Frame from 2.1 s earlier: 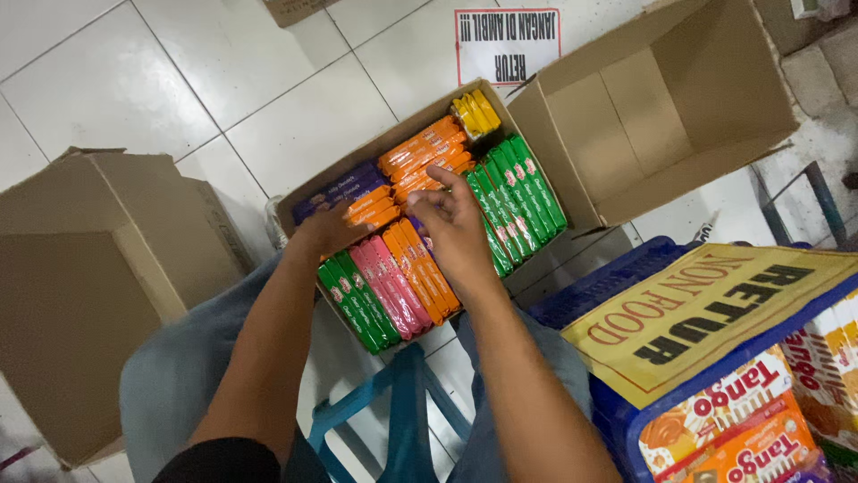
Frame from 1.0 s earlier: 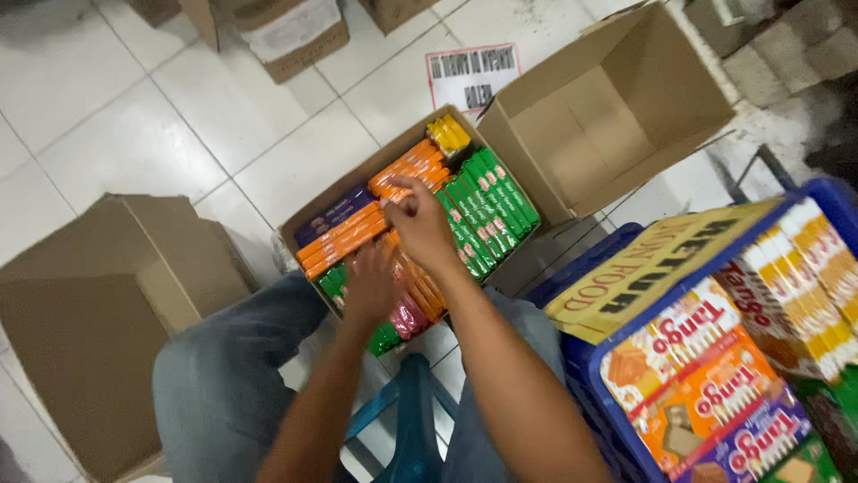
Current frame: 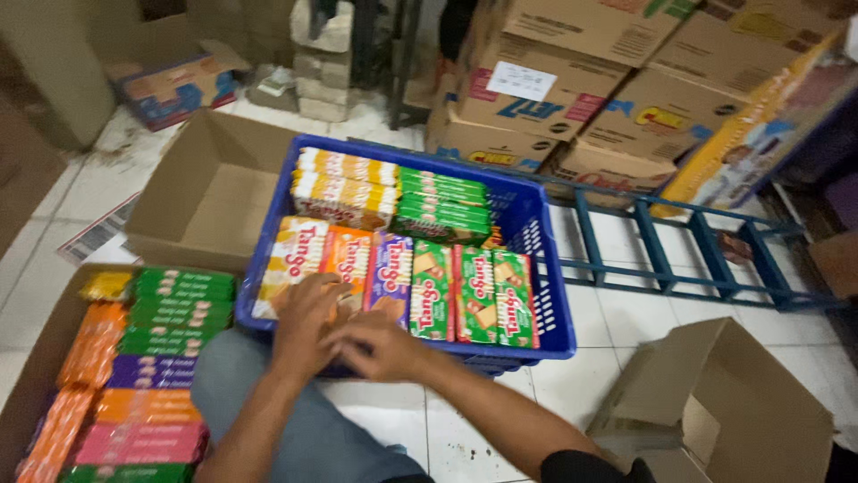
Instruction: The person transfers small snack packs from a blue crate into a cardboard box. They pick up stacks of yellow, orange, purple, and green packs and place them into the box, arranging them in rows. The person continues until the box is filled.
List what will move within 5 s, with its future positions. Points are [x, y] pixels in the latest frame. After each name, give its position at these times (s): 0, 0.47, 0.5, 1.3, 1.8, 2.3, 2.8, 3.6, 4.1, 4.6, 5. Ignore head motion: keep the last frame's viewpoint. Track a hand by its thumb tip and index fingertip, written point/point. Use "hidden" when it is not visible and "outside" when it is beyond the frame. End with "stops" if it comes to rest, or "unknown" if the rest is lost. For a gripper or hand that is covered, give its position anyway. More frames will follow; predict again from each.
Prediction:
stack of green wafer packs: [442, 219] [433, 215] [431, 214] [426, 200] [89, 289] outside outside outside outside outside outside
left hand: [350, 321]/[353, 291] [397, 321]/[387, 301] [396, 321]/[387, 301] [388, 324]/[389, 287] [104, 362]/[7, 262] outside outside [33, 415]/outside [60, 397]/[13, 388] [91, 399]/[35, 386] [98, 406]/[39, 392]
right hand: [338, 345]/[324, 346] [428, 235]/[432, 204] [426, 236]/[431, 204] [432, 226]/[422, 179] [115, 333]/[69, 289] outside [3, 368]/[19, 324] [2, 382]/[6, 347] [10, 380]/[11, 349] [9, 381]/[11, 348] [18, 381]/[32, 367]

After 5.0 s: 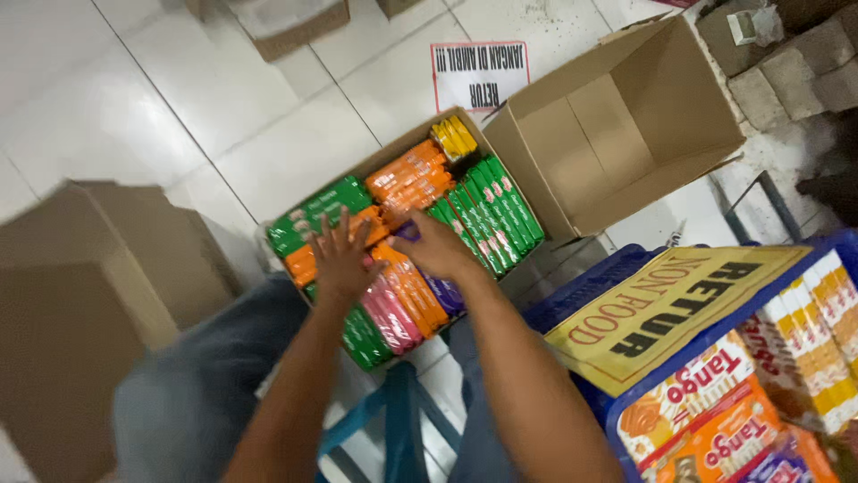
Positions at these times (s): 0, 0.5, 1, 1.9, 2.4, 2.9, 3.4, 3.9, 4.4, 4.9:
stack of yellow-white wafer packs: [788, 352] [788, 352] [788, 352] [785, 345] [836, 376] [834, 407] [477, 264] [414, 162] [437, 171] [435, 181]
left hand: [385, 264]/[368, 218] [455, 347]/[451, 353] outside outside outside outside [409, 349]/[418, 262] [408, 203]/[390, 158] [429, 204]/[416, 176] [450, 190]/[465, 143]
right hand: [384, 241]/[394, 223] [426, 334]/[421, 309] outside [786, 389]/[835, 379] [848, 447]/outside outside [419, 315]/[418, 294] [389, 316]/[383, 310] [391, 308]/[387, 296] [407, 275]/[407, 253]

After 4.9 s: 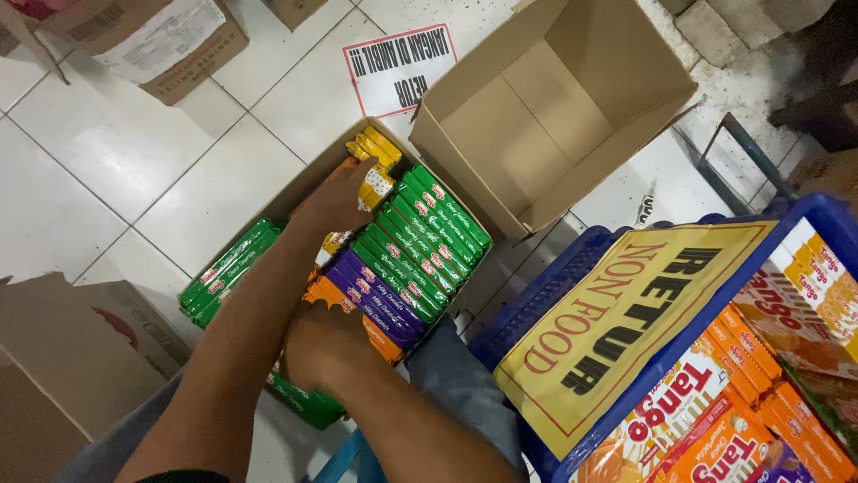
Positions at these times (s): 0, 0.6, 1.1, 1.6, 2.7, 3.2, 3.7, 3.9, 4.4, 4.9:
stack of green wafer packs: outside outside outside outside outside outside outside outside outside [749, 479]
left hand: [371, 216]/[377, 161] [368, 225]/[380, 179] [380, 207]/[368, 177] [375, 211]/[357, 186] [345, 330]/[346, 287] outside outside outside outside outside
right hand: [301, 348]/[308, 315] [290, 338]/[306, 310] [282, 351]/[299, 320] [292, 358]/[297, 339] [338, 360]/[334, 342] outside outside outside outside outside

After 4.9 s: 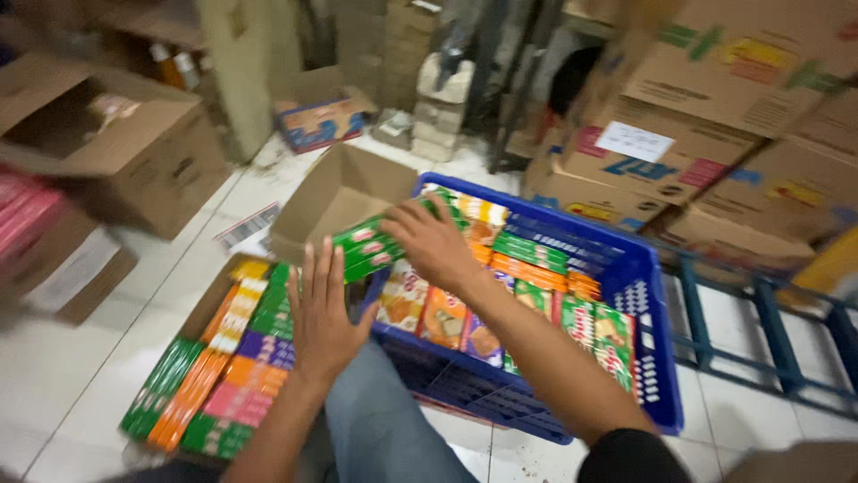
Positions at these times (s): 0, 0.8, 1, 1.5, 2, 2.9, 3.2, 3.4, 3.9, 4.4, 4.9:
stack of green wafer packs: [389, 237] [195, 296] [211, 278] [217, 296] [221, 291] [219, 295] [220, 297] [220, 295] [212, 308] stops
left hand: [376, 305]/[341, 247] [198, 309]/[167, 297] [214, 285]/[187, 272] [217, 301]/[199, 290] [230, 291]/[206, 286] [267, 300]/[249, 276] [268, 309]/[257, 284] [268, 309]/[258, 281] [260, 354]/[262, 340] outside outside
right hand: [409, 247]/[383, 225] [253, 320]/[242, 313] [241, 318]/[226, 311] [232, 311]/[217, 308] [226, 311]/[211, 309] [232, 313]/[215, 313] [231, 311]/[217, 310] [230, 312]/[216, 311] [243, 318]/[231, 316] [260, 345]/[253, 338] [260, 367]/[260, 359]

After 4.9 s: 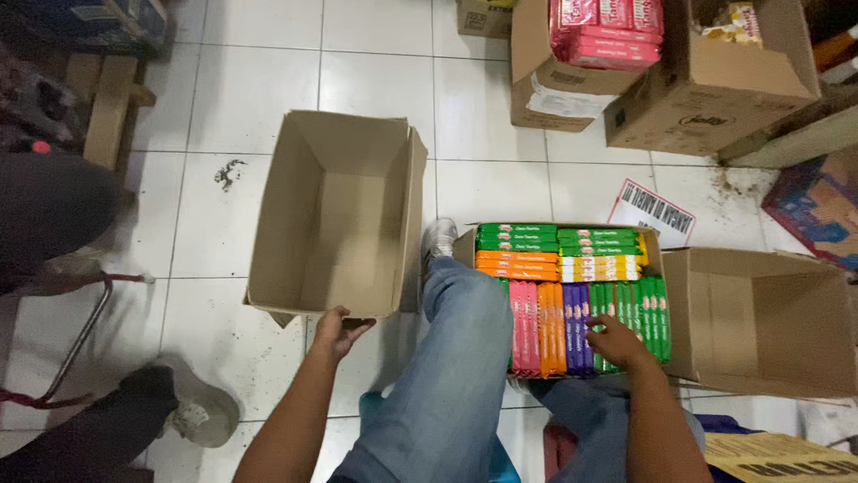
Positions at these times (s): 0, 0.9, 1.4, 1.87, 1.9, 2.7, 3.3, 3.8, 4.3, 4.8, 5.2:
stack of yellow-white wafer packs: outside outside outside outside outside outside outside outside outside [835, 348] [542, 307]
large open cardboard box: [335, 217] [511, 81] [600, 268] [622, 294] [624, 295] [617, 297] [631, 303] stops
left hand: [350, 309]/[352, 310] [418, 181]/[423, 182] [558, 311]/[513, 310] [563, 336]/[526, 328] [564, 337]/[526, 328] [547, 308]/[527, 300] outside outside outside [550, 305]/[510, 252] [579, 296]/[525, 255]
right hand: [588, 335]/[587, 326] [594, 322]/[642, 276] [678, 399]/[701, 392] [664, 423]/[687, 424] [665, 425]/[687, 423] [678, 444]/[706, 423] outside outside outside outside [541, 310]/[578, 290]

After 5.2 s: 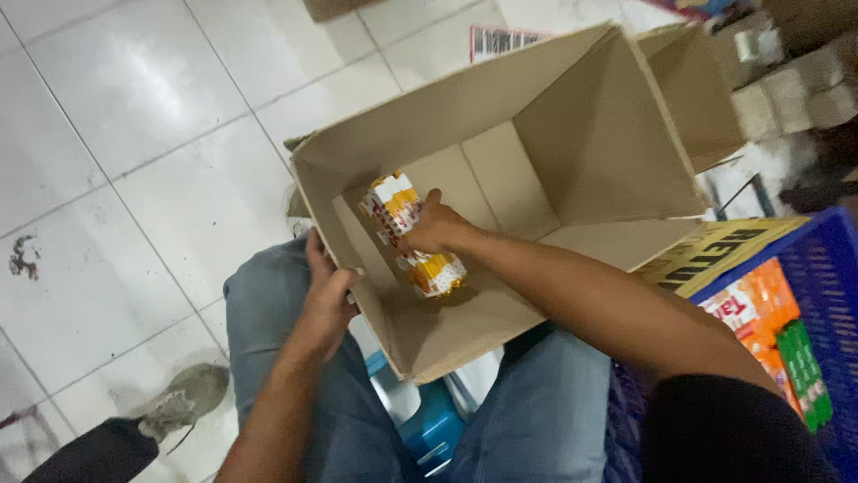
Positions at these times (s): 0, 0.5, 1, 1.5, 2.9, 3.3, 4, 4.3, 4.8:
stack of yellow-white wafer packs: [413, 235] [381, 264] [384, 270] [381, 270] [392, 258] [382, 263] [409, 280] stops
left hand: [372, 265]/[320, 223] [375, 257]/[336, 199] [375, 265]/[335, 203] [376, 269]/[343, 215] [377, 262]/[339, 210] [383, 269]/[338, 213] [422, 323]/[388, 269] outside [739, 423]/[750, 399]
right hand: [394, 255]/[433, 205] [393, 272]/[383, 263] [383, 289]/[392, 264] [382, 289]/[395, 259] [386, 275]/[399, 244] [403, 282]/[393, 263] [671, 344]/[675, 303] [821, 442]/[853, 405] [787, 360]/[823, 330]

